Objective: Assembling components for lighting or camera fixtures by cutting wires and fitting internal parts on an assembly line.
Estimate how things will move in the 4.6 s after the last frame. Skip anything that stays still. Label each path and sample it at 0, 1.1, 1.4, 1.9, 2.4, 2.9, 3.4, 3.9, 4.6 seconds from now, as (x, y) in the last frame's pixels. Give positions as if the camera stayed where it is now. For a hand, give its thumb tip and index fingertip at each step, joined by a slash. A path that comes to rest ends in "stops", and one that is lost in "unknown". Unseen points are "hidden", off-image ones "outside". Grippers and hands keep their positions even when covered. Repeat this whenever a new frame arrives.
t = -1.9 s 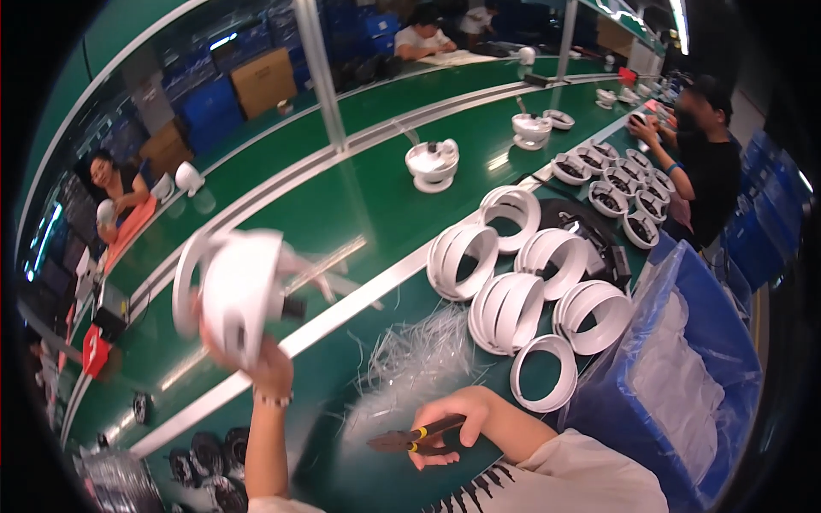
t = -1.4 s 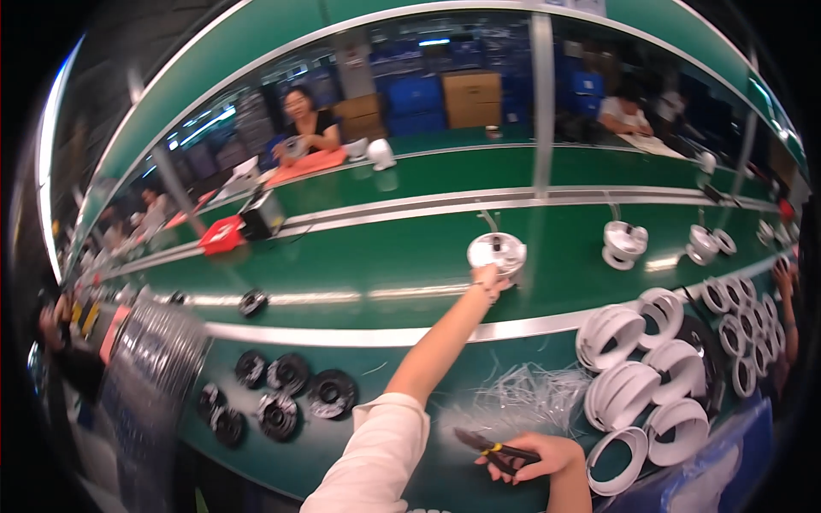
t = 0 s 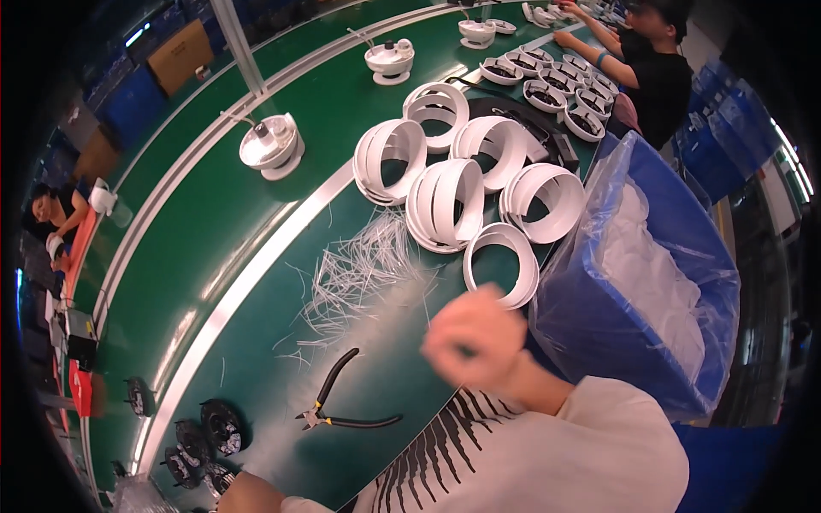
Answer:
black disc with circuit board: (223, 426) (198, 391) (211, 360) (214, 344) (271, 345) (267, 363) (257, 370) (265, 353) (225, 240)
white plastic ring: (500, 265) (357, 371) (361, 388) (348, 386) (284, 337) (270, 358) (263, 370) (268, 352) (229, 238)
right hand: (436, 339)/(437, 334) (371, 332)/(369, 324) (385, 386)/(338, 323) (388, 420)/(316, 363) (309, 388)/(298, 280) (311, 405)/(283, 295) (316, 407)/(267, 313) (318, 392)/(307, 307) (451, 287)/(452, 264)

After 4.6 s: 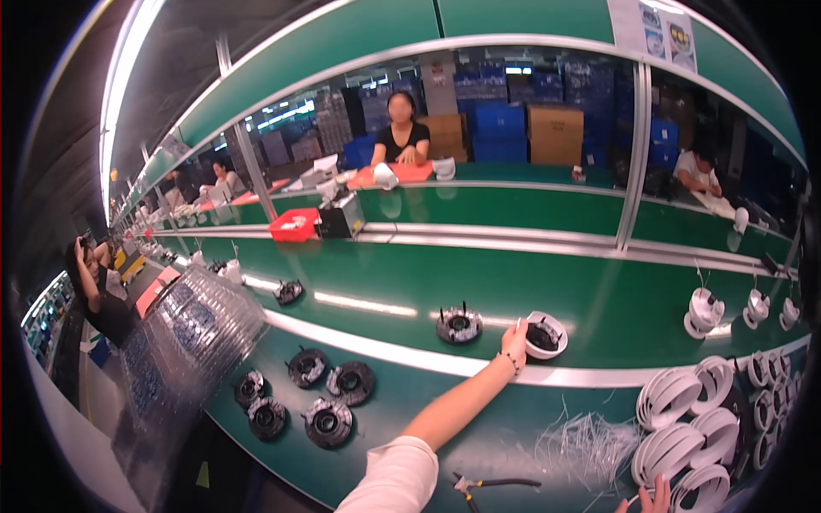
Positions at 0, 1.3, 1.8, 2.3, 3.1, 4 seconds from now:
black disc with circuit board: (543, 336) (596, 336) stops
black disc with circuit board: (458, 326) (530, 341) (523, 351) (510, 340) (572, 400) (560, 414)
white plastic ring: (543, 336) (596, 336) stops
white plastic ring: hidden outside (510, 471) (498, 467) (568, 409) (557, 417)
left hand: (521, 318)/(525, 322) (493, 328)/(501, 322) (486, 333)/(490, 323) (488, 337)/(493, 322) (525, 396)/(554, 388) (515, 378)/(564, 401)
right hand: (630, 497)/(646, 485) outside (461, 484)/(472, 489) (473, 503)/(516, 441) (528, 452)/(602, 391) (536, 469)/(566, 392)

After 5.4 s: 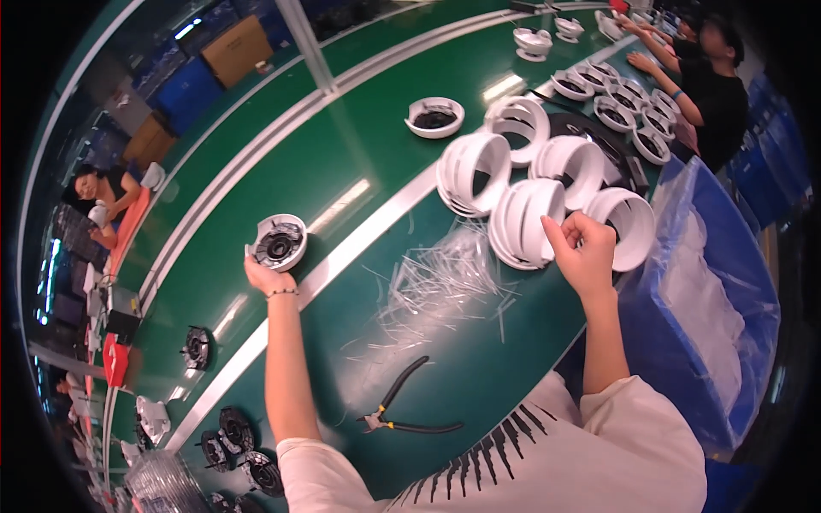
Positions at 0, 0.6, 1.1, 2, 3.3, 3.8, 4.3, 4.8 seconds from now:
black disc with circuit board: (278, 244) (324, 203) stops
black disc with circuit board: (196, 348) (196, 348) (200, 330) (263, 285) (371, 340) (357, 343) (368, 308) (285, 239)
white plastic ring: (278, 244) (324, 203) stops
white plastic ring: (544, 221) (571, 226) (387, 386) (382, 392) (387, 332) (364, 336) (373, 304) (287, 237)
left hand: (251, 252)/(258, 240) (190, 319)/(178, 314) (219, 317)/(196, 306) (263, 276)/(261, 274) (336, 310)/(376, 295) (302, 333)/(353, 299) (319, 307)/(349, 278) (257, 249)/(265, 244)
right hand: (543, 225)/(561, 239) (568, 286)/(572, 275) (429, 412)/(428, 378) (399, 429)/(351, 369) (387, 380)/(382, 284) (383, 389)/(352, 290) (387, 385)/(391, 302) (443, 431)/(384, 388)

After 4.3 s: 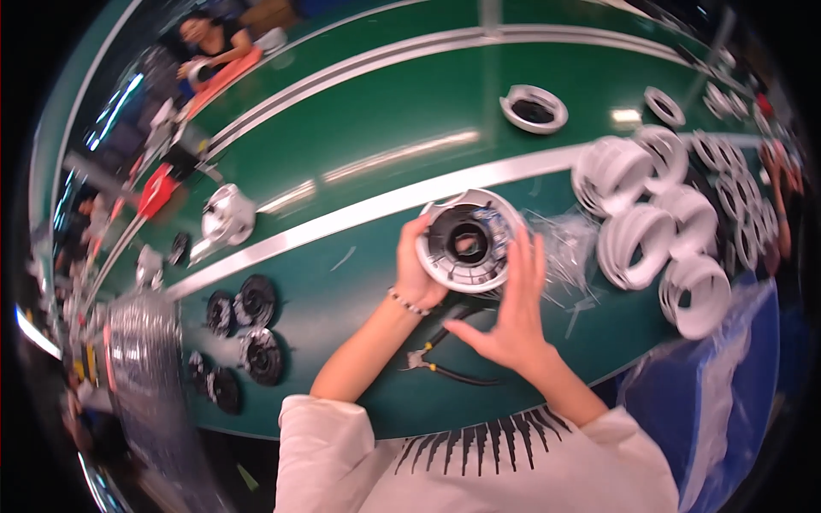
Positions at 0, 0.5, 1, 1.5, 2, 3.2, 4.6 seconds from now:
black and yellow cutting pliers: (436, 359) (436, 359) (441, 367) (529, 315) (503, 309) (523, 267) (472, 370)
white camera housing with wires: (227, 214) (227, 214) (219, 217) (232, 211) (263, 190) (434, 247) (317, 149)
black disc with circuit board: (467, 241) (375, 153) (590, 103) stops
white plastic ring: (468, 241) (374, 153) (590, 103) stops
left hand: (426, 216)/(464, 204) (364, 140)/(374, 139) (248, 200)/(273, 200) (250, 211)/(255, 204) (272, 207)/(272, 195) (429, 264)/(415, 204) (328, 161)/(324, 160)
right hand: (453, 324)/(512, 243) (467, 394)/(439, 326) (497, 376)/(459, 334) (576, 359)/(514, 306) (553, 351)/(481, 312) (553, 271)/(503, 269) (490, 401)/(471, 349)

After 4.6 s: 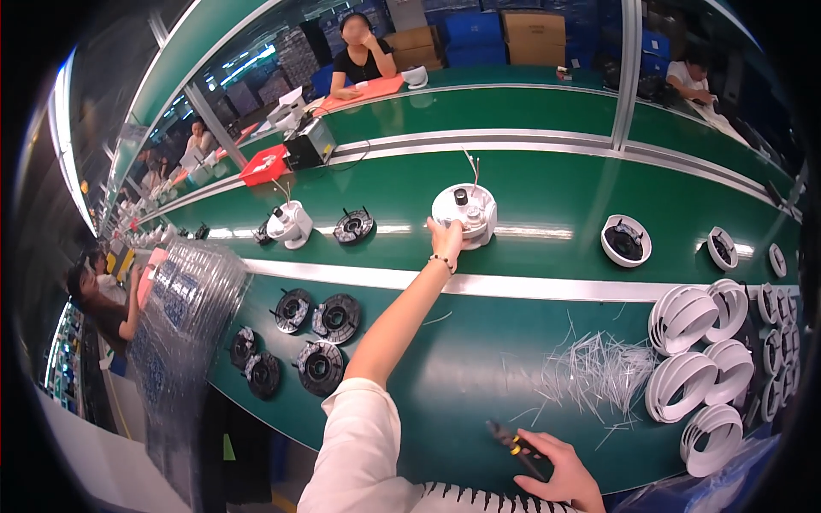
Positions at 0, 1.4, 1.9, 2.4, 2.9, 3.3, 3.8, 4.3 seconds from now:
black and yellow cutting pliers: (520, 449) (468, 452) stops
white camera housing with wires: (464, 214) (567, 223) stops
black disc with circuit board: (354, 227) (434, 210) (481, 260) (497, 281) (524, 307) (544, 358) (545, 350) (539, 356)
white plastic ring: (686, 387) (693, 395) (532, 388) (508, 414) (569, 345) (554, 358) (544, 350) (538, 356)
left hand: (454, 220)/(447, 216) (412, 203)/(410, 193) (465, 249)/(463, 235) (487, 278)/(481, 263) (512, 310)/(506, 280) (518, 311)/(565, 331) (520, 302)/(565, 317) (517, 315)/(560, 326)
right hand: (520, 479)/(523, 431) (711, 364)/(710, 368) (538, 442)/(535, 431) (510, 449)/(525, 383) (538, 378)/(607, 319) (529, 389)/(597, 331) (516, 389)/(587, 320) (515, 402)/(578, 319)

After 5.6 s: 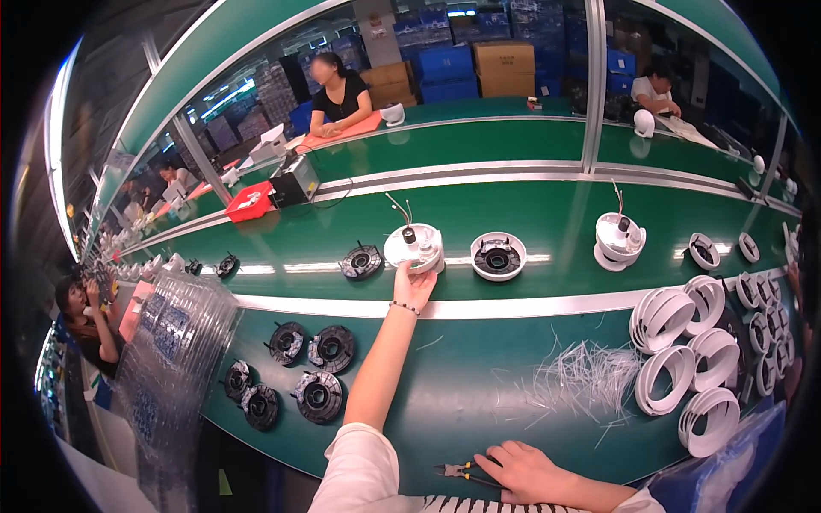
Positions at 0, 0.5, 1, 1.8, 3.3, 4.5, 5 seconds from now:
black and yellow cutting pliers: (471, 472) (569, 389) (571, 352) (576, 396) (525, 436) stops
white camera housing with wires: (414, 250) (468, 257) (522, 320) (519, 285) (586, 269) stops
black disc with circuit board: (361, 263) (361, 263) (361, 263) (361, 263) (452, 282) (538, 354) (524, 382)
white plastic ring: hidden hidden (673, 377) (673, 377) (647, 380) (574, 384) (538, 384)
left hand: (409, 258)/(420, 261) (457, 291)/(462, 262) (482, 351)/(493, 304) (491, 311)/(482, 263) (438, 277)/(432, 263) (501, 383)/(509, 327) (499, 378)/(524, 369)
right hand: (505, 486)/(479, 453) (582, 431)/(551, 391) (579, 388)/(549, 360) (578, 429)/(558, 410) (631, 433)/(634, 423) (554, 419)/(587, 364) (504, 435)/(578, 357)

